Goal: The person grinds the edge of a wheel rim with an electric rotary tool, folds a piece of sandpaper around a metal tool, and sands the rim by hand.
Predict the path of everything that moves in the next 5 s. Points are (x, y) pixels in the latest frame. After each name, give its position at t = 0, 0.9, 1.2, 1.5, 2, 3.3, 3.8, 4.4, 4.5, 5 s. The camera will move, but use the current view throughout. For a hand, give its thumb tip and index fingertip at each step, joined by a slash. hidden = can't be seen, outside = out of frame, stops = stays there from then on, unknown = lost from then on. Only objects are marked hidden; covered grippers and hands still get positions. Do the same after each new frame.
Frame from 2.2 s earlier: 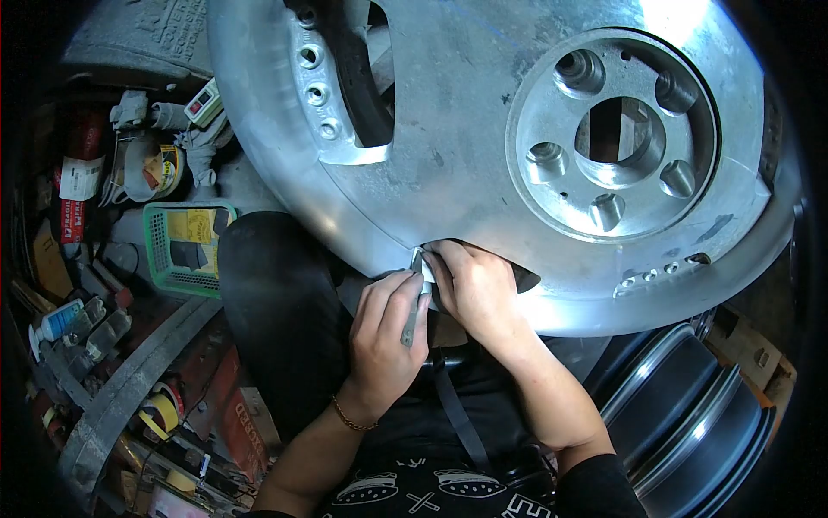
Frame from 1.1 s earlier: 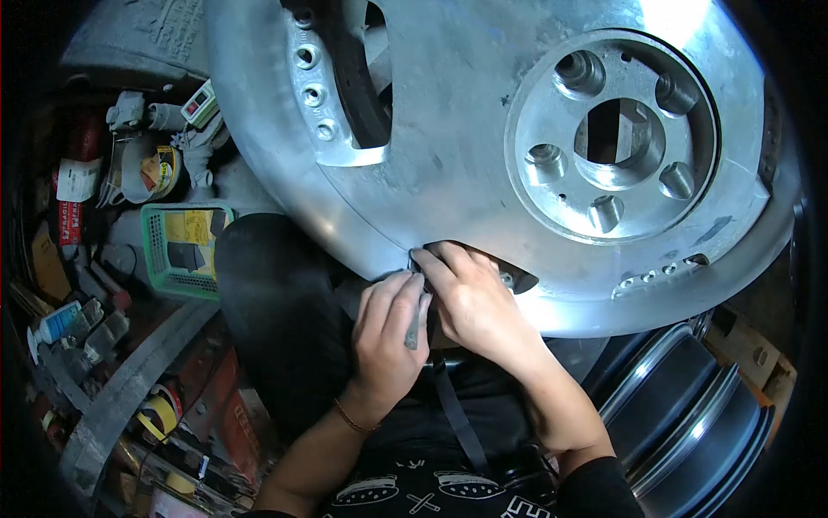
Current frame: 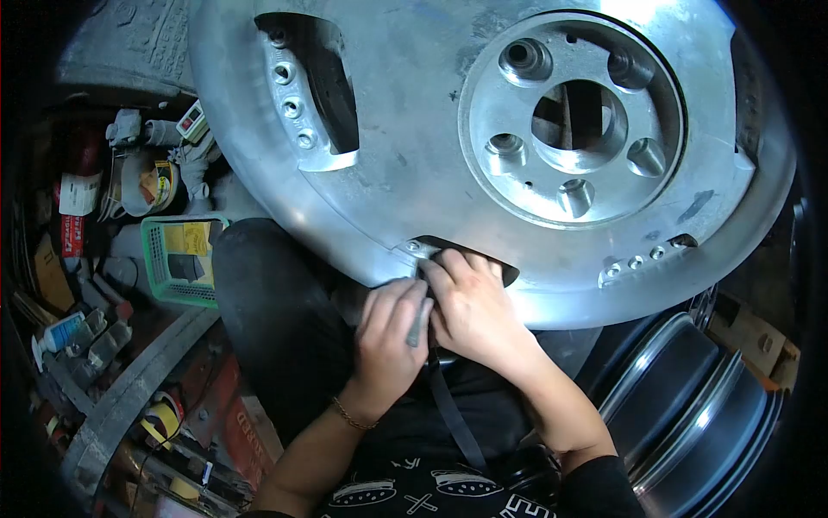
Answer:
flat metal tool: (418, 315) (417, 384) (436, 413) (403, 409) (336, 381) (448, 418) (449, 424) (436, 378) (429, 353) (342, 307)
small yellow sandpaper piece: hidden (508, 392) (480, 416) (442, 395) (352, 371) (484, 379) (483, 377) (493, 316) (493, 316) hidden
left hand: (421, 305)/(422, 283) (431, 382)/(459, 377) (472, 421)/(459, 416) (438, 399)/(428, 399) (348, 379)/(342, 376) (455, 413)/(483, 404) (457, 410)/(486, 395) (465, 363)/(477, 350) (457, 344)/(465, 328) (376, 291)/(399, 283)
right hand: (435, 302)/(433, 266) (524, 390)/(504, 372) (493, 416)/(500, 385) (429, 429)/(430, 404) (484, 426)/(485, 419) (491, 385)/(493, 345) (478, 390)/(480, 350) (479, 371)/(472, 340) (479, 358)/(479, 331) (468, 346)/(473, 326)

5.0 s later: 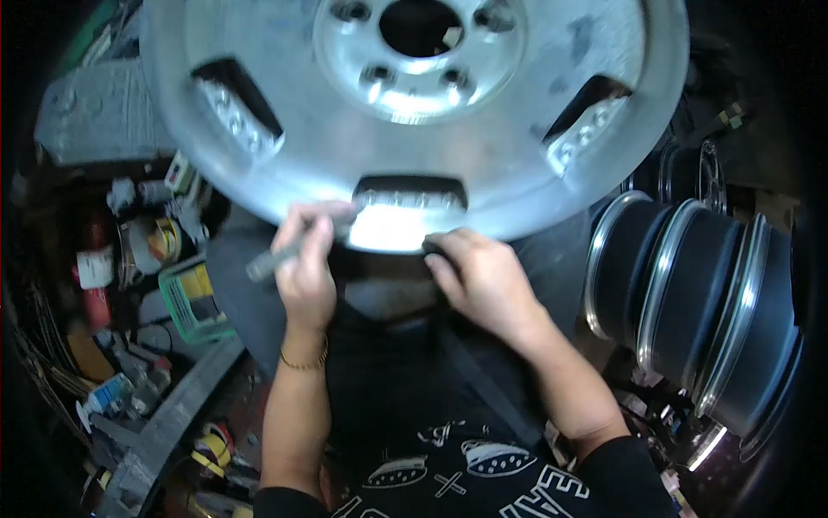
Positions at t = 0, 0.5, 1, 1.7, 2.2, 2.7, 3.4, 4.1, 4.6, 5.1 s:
flat metal tool: (298, 245) (255, 248) (207, 282) hidden hidden hidden hidden hidden hidden hidden
left hand: (319, 222)/(342, 214) (248, 226)/(282, 204) (212, 250)/(235, 220) (289, 340)/(317, 320) (213, 265)/(211, 250) (214, 308)/(204, 290) (215, 368)/(219, 359) (263, 262)/(269, 261) (259, 307)/(266, 305) (267, 321)/(276, 319)
right hand: (437, 264)/(437, 245) (464, 324)/(464, 314) (515, 349)/(512, 338) (259, 360)/(265, 331) (294, 243)/(333, 229) (281, 299)/(274, 287) (338, 240)/(338, 236) (345, 171)/(345, 165) (351, 179)/(350, 171) (355, 188)/(353, 177)

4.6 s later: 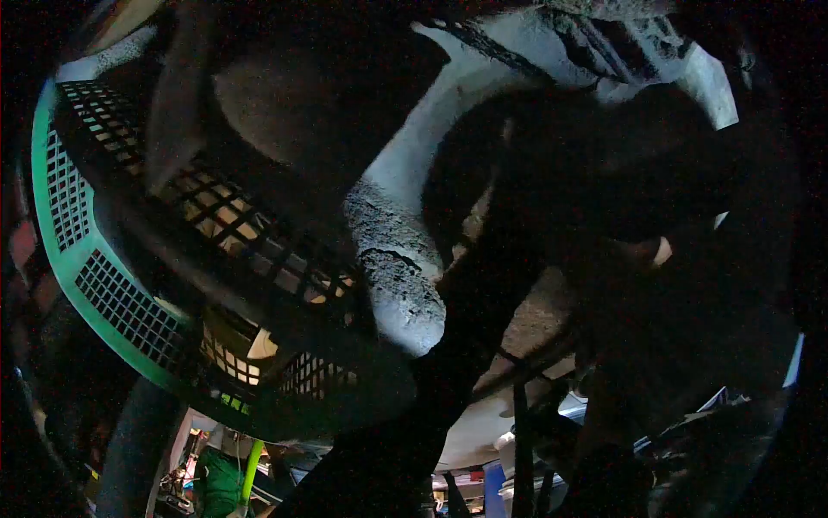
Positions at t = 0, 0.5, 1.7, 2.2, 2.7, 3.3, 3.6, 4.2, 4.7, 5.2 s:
left hand: (269, 319)/(285, 315) (269, 356)/(286, 354) outside outside unknown
right hand: (586, 273)/(595, 261) (571, 280)/(583, 264) outside (561, 498)/(550, 489) outside outside outside unknown

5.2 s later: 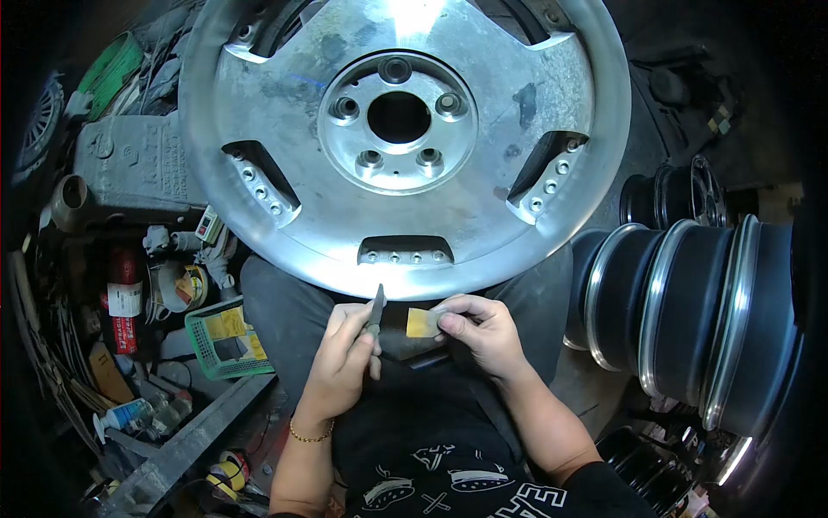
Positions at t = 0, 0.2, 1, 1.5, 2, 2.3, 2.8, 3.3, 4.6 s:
flat metal tool: (374, 320) (382, 345) (377, 384) (386, 383) (383, 390) (402, 377) (439, 311) (443, 307) (449, 298)
small yellow sandpaper piece: (423, 322) (426, 348) (401, 372) (407, 371) (419, 358) (424, 336) hidden hidden hidden
left hand: (372, 335)/(386, 311) (366, 353)/(384, 330) (363, 399)/(373, 387) (369, 403)/(382, 388) (407, 410)/(396, 370) (421, 352)/(426, 340) (430, 291)/(435, 273) (434, 295)/(443, 266) (431, 293)/(444, 262)
right hand: (440, 321)/(428, 314) (443, 339)/(427, 324) (421, 364)/(410, 351) (428, 362)/(421, 350) (427, 356)/(419, 348) (427, 338)/(419, 329) (455, 303)/(446, 326) (440, 299)/(437, 304) (444, 295)/(452, 285)

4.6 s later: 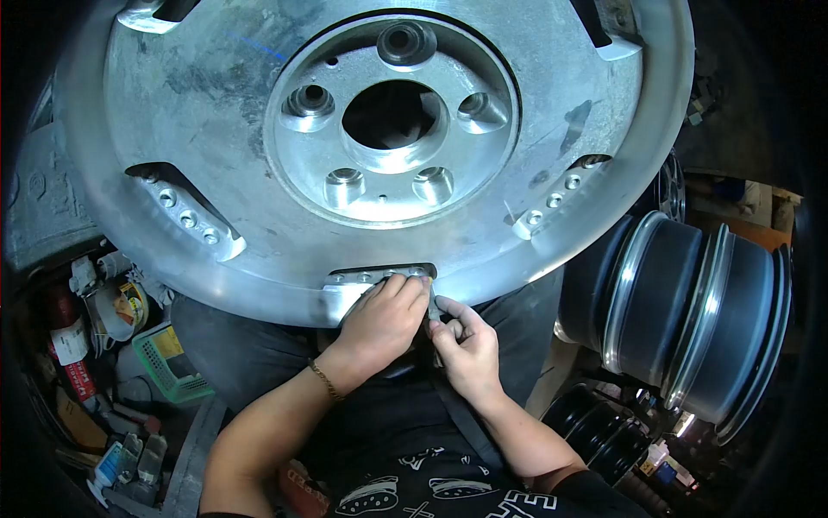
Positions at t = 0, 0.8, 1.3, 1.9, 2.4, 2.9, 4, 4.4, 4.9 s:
flat metal tool: (435, 322) (436, 325) (429, 324) (428, 324) (426, 324) (430, 325) (432, 325) (427, 326) (419, 328)
right hand: (431, 323)/(435, 304) (429, 318)/(431, 302) (425, 319)/(427, 300) (427, 314)/(428, 296) (421, 316)/(423, 299) (423, 314)/(427, 292) (428, 312)/(427, 292) (423, 312)/(423, 292) (415, 314)/(415, 294)

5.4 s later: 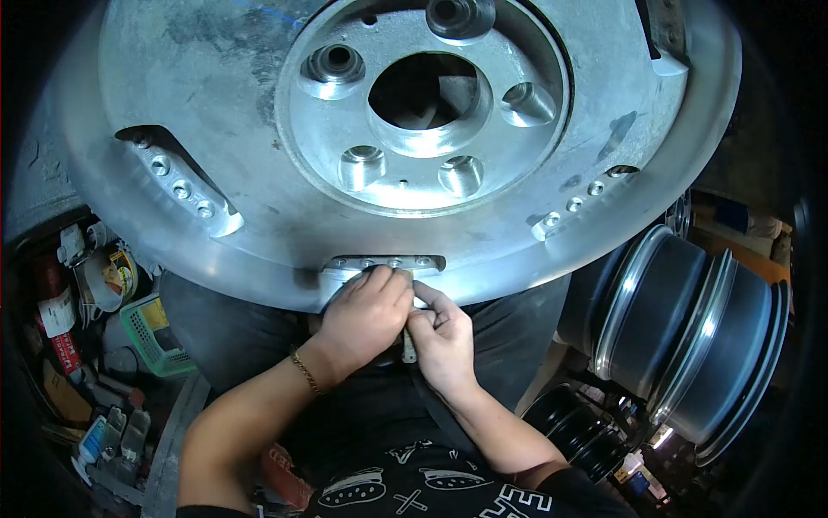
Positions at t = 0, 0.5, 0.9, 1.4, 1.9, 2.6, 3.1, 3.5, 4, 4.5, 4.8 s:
flat metal tool: (409, 324) (428, 318) (430, 319) (435, 319) (424, 321) (420, 322) (426, 322) (436, 322) (428, 323) (394, 325) (411, 324)
small yellow sandpaper piece: (406, 276) (424, 275) (424, 274) (433, 275) (421, 275) (421, 274) (427, 272) (432, 270) (425, 272) (386, 274) (409, 272)
left hand: (400, 309)/(408, 281) (403, 304)/(415, 274) (405, 305)/(418, 275) (416, 305)/(431, 275) (404, 309)/(418, 280) (405, 307)/(417, 284) (409, 305)/(421, 282) (417, 304)/(427, 281) (407, 304)/(418, 282) (374, 310)/(384, 280) (394, 310)/(403, 285)
right hand: (408, 308)/(409, 285) (426, 306)/(427, 286) (427, 308)/(428, 287) (434, 304)/(434, 285) (422, 304)/(420, 285) (419, 306)/(421, 283) (424, 305)/(425, 283) (432, 306)/(431, 284) (422, 304)/(424, 283) (389, 308)/(386, 286) (408, 309)/(409, 285)

